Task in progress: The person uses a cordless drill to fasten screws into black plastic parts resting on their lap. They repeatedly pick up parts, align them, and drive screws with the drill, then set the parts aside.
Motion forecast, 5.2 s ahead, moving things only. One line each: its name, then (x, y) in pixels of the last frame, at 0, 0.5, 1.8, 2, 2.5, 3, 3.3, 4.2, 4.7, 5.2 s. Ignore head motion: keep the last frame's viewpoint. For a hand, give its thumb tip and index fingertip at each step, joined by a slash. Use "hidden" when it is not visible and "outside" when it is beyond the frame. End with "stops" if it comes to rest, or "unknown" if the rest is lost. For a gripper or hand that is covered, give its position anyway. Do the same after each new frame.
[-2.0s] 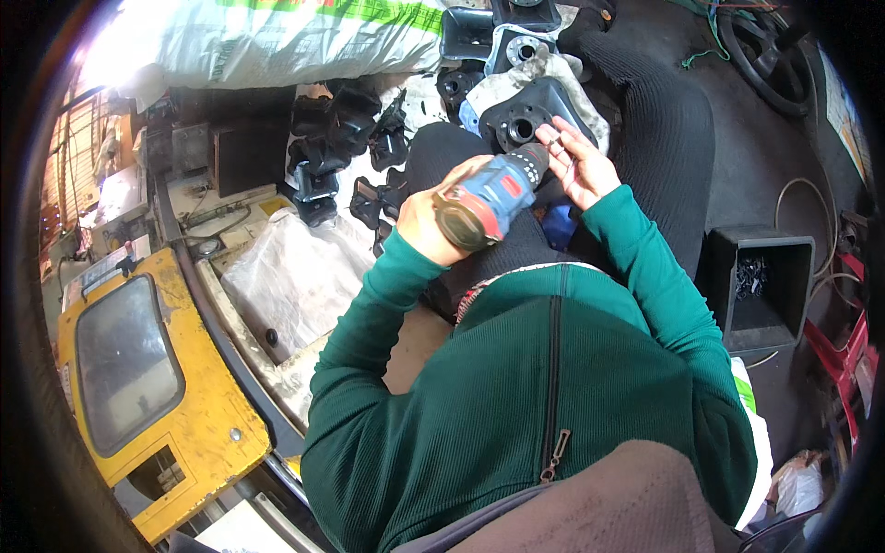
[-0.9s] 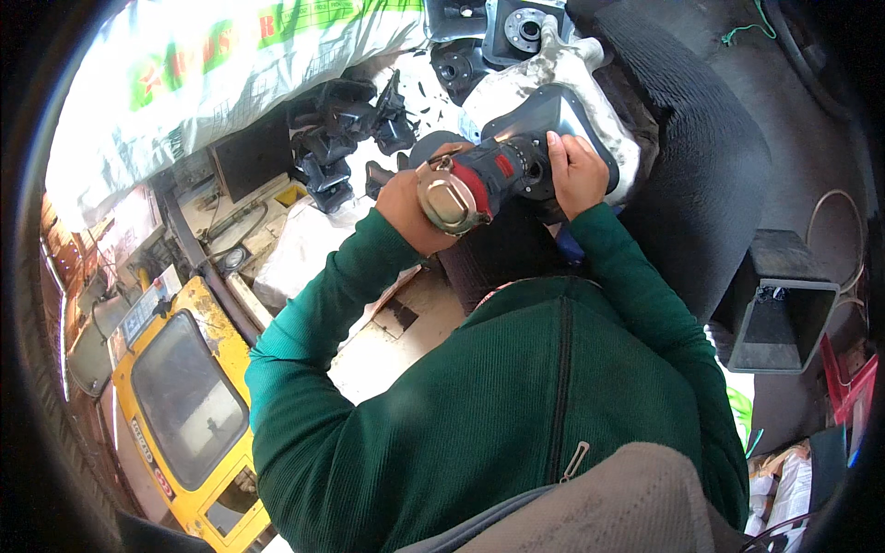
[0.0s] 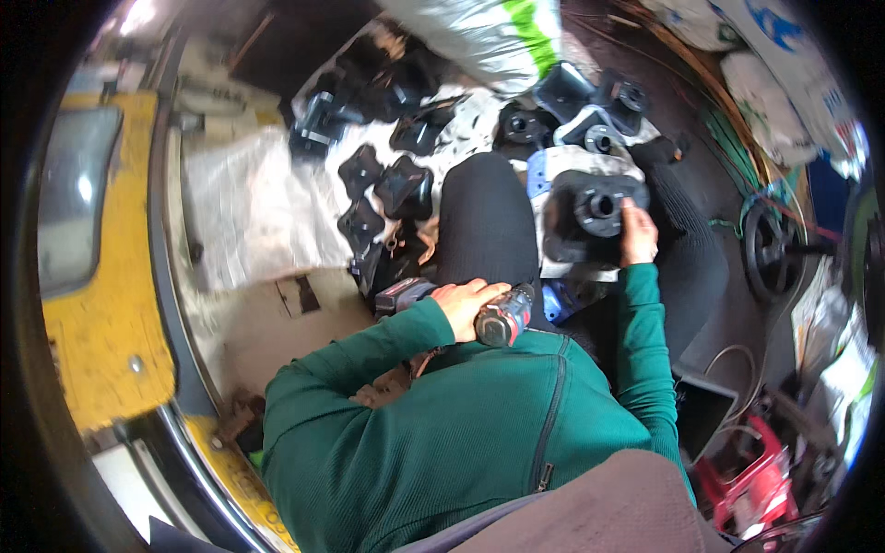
blue and red cordless drill: (487, 314) (491, 292) (491, 292) (491, 292) (491, 292) (491, 292) (491, 292) (491, 292) (476, 270) (509, 266)
black plastic horn with flange: (595, 217) (569, 104) hidden hidden hidden hidden hidden hidden hidden hidden
black plastic horn body: hidden (361, 269) (365, 181) (385, 147) (594, 236) (594, 231) (597, 241) (590, 223) stops
round black plastic flange: hidden hidden hidden hidden hidden (719, 533) (614, 222) (591, 221) stops
left hand: (487, 330)/(509, 285) (400, 254)/(393, 239) (369, 207)/(359, 206) (370, 140)/(365, 144) (593, 220)/(601, 193) (590, 220)/(604, 192) (586, 201)/(583, 184) (503, 247)/(519, 210) (480, 306)/(489, 272) (505, 313)/(504, 281)
right hand: (625, 201)/(619, 214) (615, 114)/(611, 119) (604, 540)/(607, 540) outside outside (720, 533)/(746, 514) (636, 243)/(636, 236) (642, 252)/(641, 230) (616, 280)/(620, 240) (608, 308)/(603, 245)

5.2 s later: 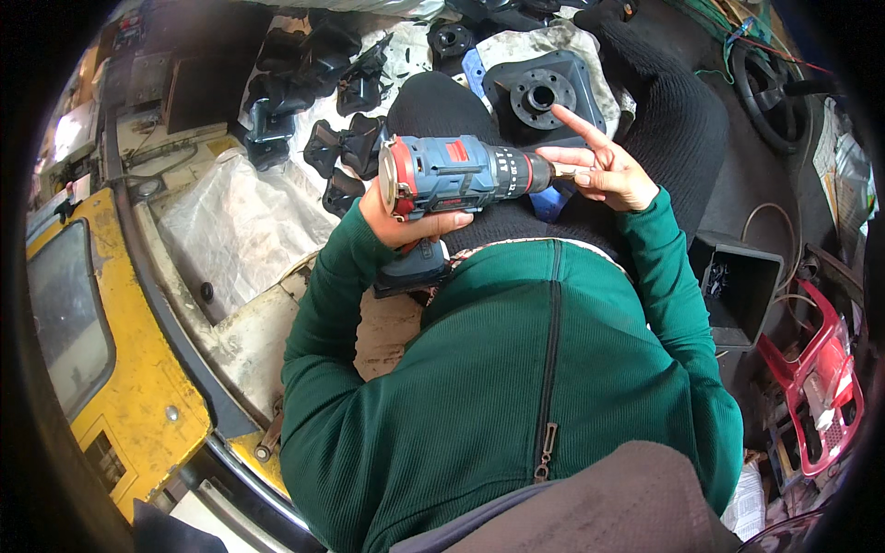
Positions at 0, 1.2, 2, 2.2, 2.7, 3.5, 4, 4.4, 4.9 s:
blue and red cordless drill: (449, 174) (421, 124) (426, 88) (424, 93) (443, 76) (436, 71) (460, 65) (471, 68) (468, 69)
round black plastic flange: (542, 97) (540, 100) (524, 105) (525, 103) (524, 97) (521, 96) (530, 98) stops
left hand: (461, 225)/(453, 192) (444, 171)/(413, 133) (434, 134)/(417, 90) (430, 139)/(413, 94) (446, 118)/(433, 76) (439, 112)/(426, 83) (463, 102)/(446, 64) (471, 102)/(461, 71) (473, 108)/(453, 75)
right hand: (587, 182)/(559, 115) (585, 95)/(586, 95) (544, 94)/(546, 98) (545, 91)/(546, 97) (544, 87)/(547, 94) (539, 84)/(545, 88) (544, 89)/(553, 95) stops

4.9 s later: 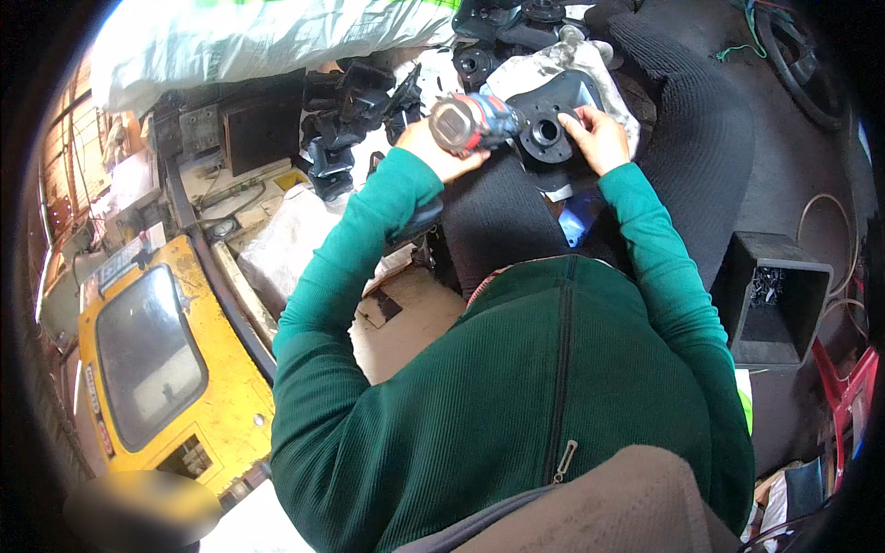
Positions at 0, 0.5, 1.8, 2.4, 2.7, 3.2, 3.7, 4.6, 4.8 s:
blue and red cordless drill: (472, 123) (479, 216) (495, 220) (476, 232) (479, 229) (465, 245) (451, 187) (474, 170) (480, 172)
black plastic horn body: (555, 123) (559, 145) (559, 145) (559, 145) (559, 145) (559, 145) (557, 125) stops
left hand: (483, 161)/(463, 126) (500, 260)/(468, 204) (493, 261)/(493, 221) (493, 283)/(480, 228) (484, 278)/(481, 231) (472, 287)/(470, 235) (474, 229)/(448, 180) (486, 210)/(463, 168) (486, 207)/(468, 168)
right hand: (561, 122)/(575, 120) (606, 188)/(613, 118) (589, 217)/(548, 156) (605, 218)/(554, 145) (601, 224)/(541, 154) (595, 235)/(550, 160) (585, 87)/(587, 85) (560, 101)/(571, 109) (561, 101)/(571, 107)

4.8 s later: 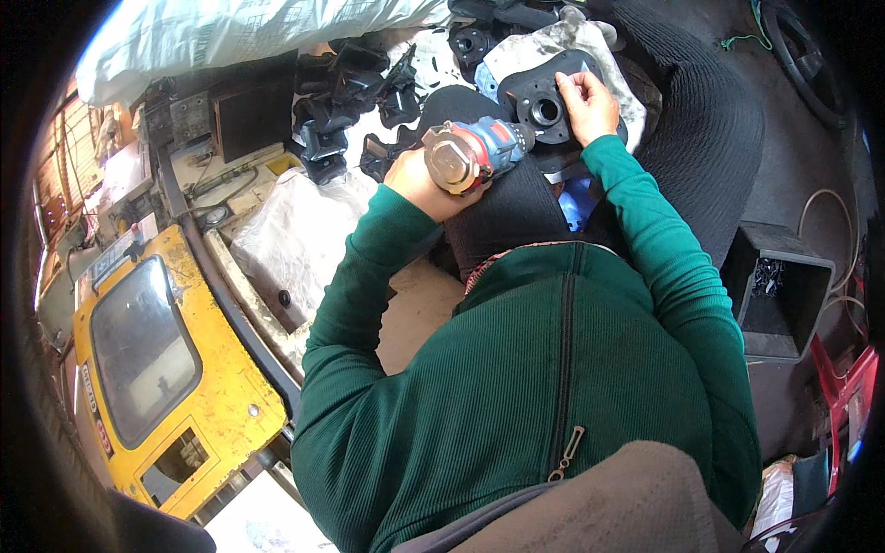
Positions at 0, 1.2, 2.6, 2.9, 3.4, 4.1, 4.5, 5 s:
blue and red cordless drill: (473, 153) (484, 149) (443, 200) (444, 206) (445, 202) (450, 202) (448, 217) (472, 206)
small black screw tray: hidden hidden (712, 155) (712, 145) (710, 151) (713, 157) (724, 175) hidden
handful of screws: hidden hidden hidden hidden hidden hidden (750, 169) (643, 177)
left hand: (480, 189)/(461, 149) (487, 184)/(480, 147) (463, 231)/(430, 188) (464, 236)/(433, 192) (468, 235)/(437, 193) (470, 235)/(439, 194) (469, 256)/(452, 218) (489, 255)/(478, 217)
right hand: (557, 80)/(568, 87) (557, 84)/(563, 91) (688, 147)/(690, 144) (700, 156)/(706, 145) (715, 149)/(709, 151) (716, 155)/(705, 148) (759, 152)/(751, 131) (640, 149)/(623, 135)

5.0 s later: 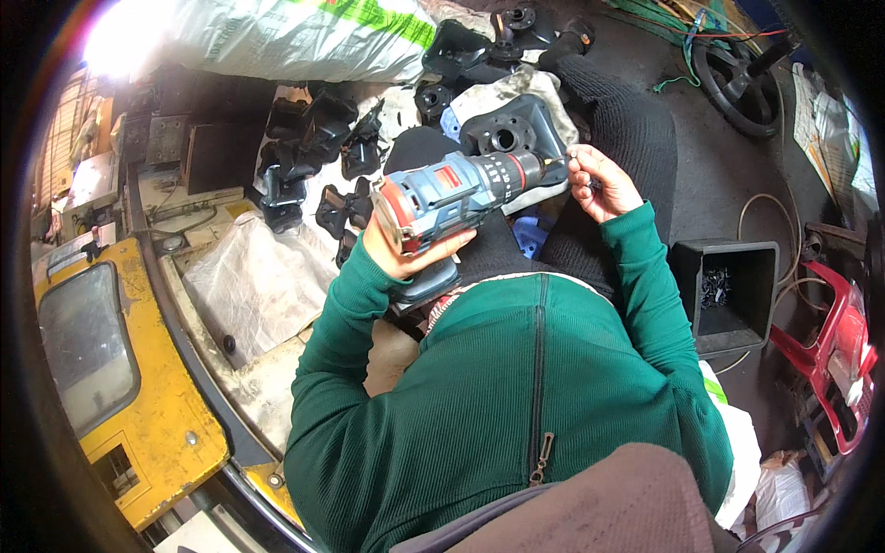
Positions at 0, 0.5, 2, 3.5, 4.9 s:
blue and red cordless drill: (447, 196) (432, 192) (465, 167) (481, 167) (463, 181)
round black plastic flange: (506, 140) (506, 140) (502, 151) (497, 158) (508, 139)
handful of screws: (589, 182) (560, 177) hidden hidden (548, 170)
left hand: (460, 243)/(451, 207) (443, 231)/(436, 191) (471, 197)/(453, 166) (470, 191)/(468, 164) (479, 219)/(468, 172)
right hand: (585, 158)/(570, 150) (546, 149)/(541, 156) (528, 139)/(531, 151) (525, 145)/(523, 159) (556, 149)/(519, 141)

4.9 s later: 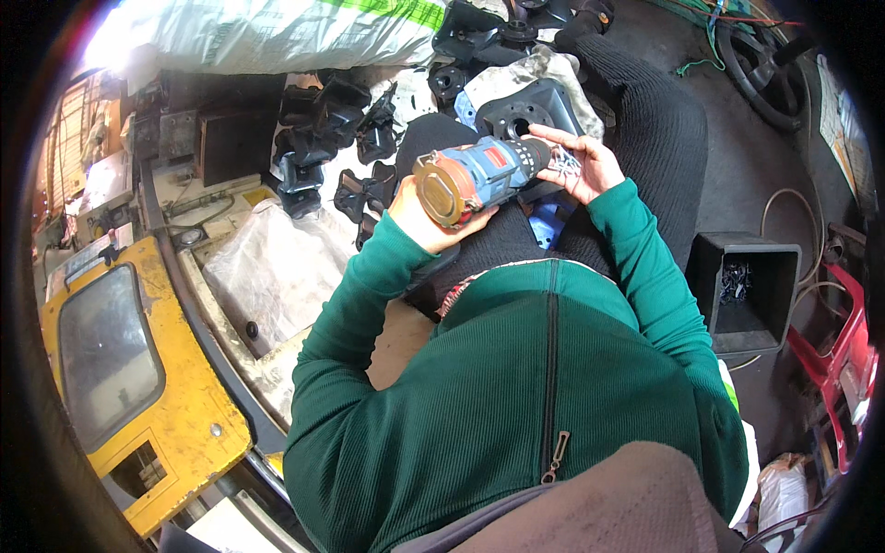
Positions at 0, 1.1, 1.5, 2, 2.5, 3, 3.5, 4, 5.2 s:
blue and red cordless drill: (473, 180) (438, 169) (451, 143) (463, 131) (460, 166) (482, 145) (531, 262) (540, 271) (540, 271)
black plastic horn body: (530, 123) (530, 123) (531, 120) (535, 117) (535, 118) (536, 119) (497, 78) (474, 55) (450, 67)
round black plastic flange: (521, 129) (521, 129) (523, 135) (522, 138) (522, 140) (525, 142) (513, 46) (488, 36) hidden
handful of screws: (564, 162) (569, 162) (574, 146) hidden hidden hidden hidden hidden hidden
left hand: (490, 219)/(477, 169) (449, 199)/(440, 162) (469, 166)/(447, 121) (480, 141)/(463, 109) (473, 150)/(466, 129) (472, 159)/(467, 138) (462, 286)/(473, 235) (385, 122)/(370, 113) (394, 175)/(386, 180)
right hand: (573, 140)/(534, 131) (561, 147)/(540, 142) (573, 124)/(561, 123) (543, 110)/(543, 126) (539, 116)/(546, 134) (536, 114)/(548, 128) (541, 36)/(551, 52) (509, 31)/(516, 42) (621, 122)/(604, 118)

